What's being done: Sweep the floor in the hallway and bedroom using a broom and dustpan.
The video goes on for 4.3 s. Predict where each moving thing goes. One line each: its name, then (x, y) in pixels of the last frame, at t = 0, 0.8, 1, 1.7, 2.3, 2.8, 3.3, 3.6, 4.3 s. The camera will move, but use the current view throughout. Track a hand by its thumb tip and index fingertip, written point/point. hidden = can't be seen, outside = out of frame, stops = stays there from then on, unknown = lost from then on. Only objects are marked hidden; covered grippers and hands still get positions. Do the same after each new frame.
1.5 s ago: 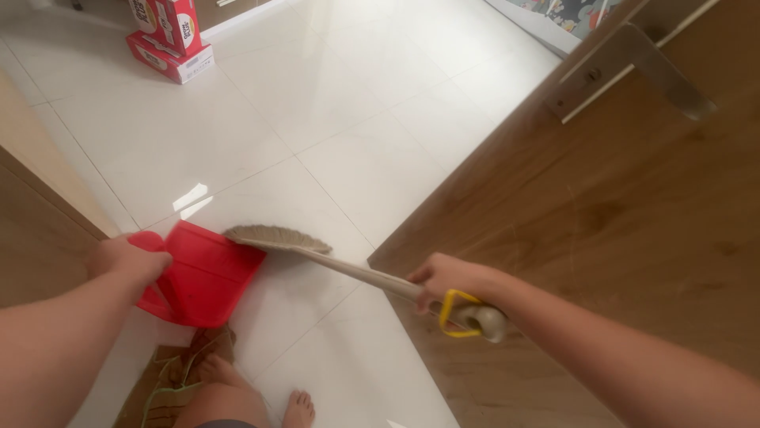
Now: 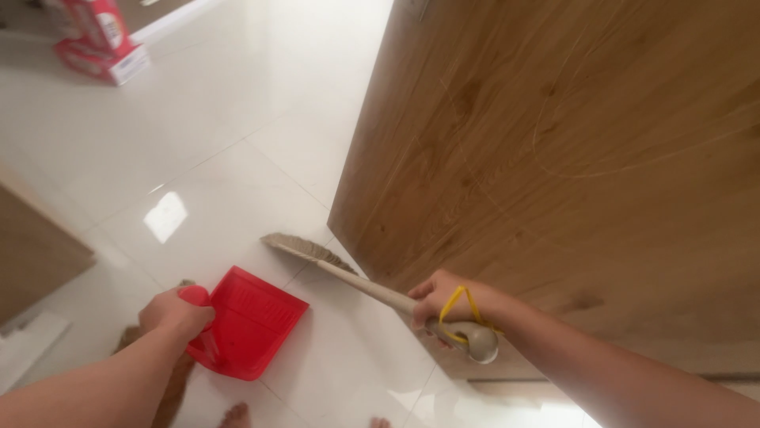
beige broom with yellow loop: (362, 284) (486, 405) outside outside outside outside outside outside outside
red long-handled dustpan: (241, 323) outside outside outside outside outside outside outside outside
brown floor cloth: (170, 386) outside outside outside stops
left hand: (208, 317)/(194, 305) outside outside outside outside outside outside outside outside
right hand: (419, 324)/(407, 306) (594, 405)/(534, 368) outside/(520, 395) outside outside outside outside outside outside

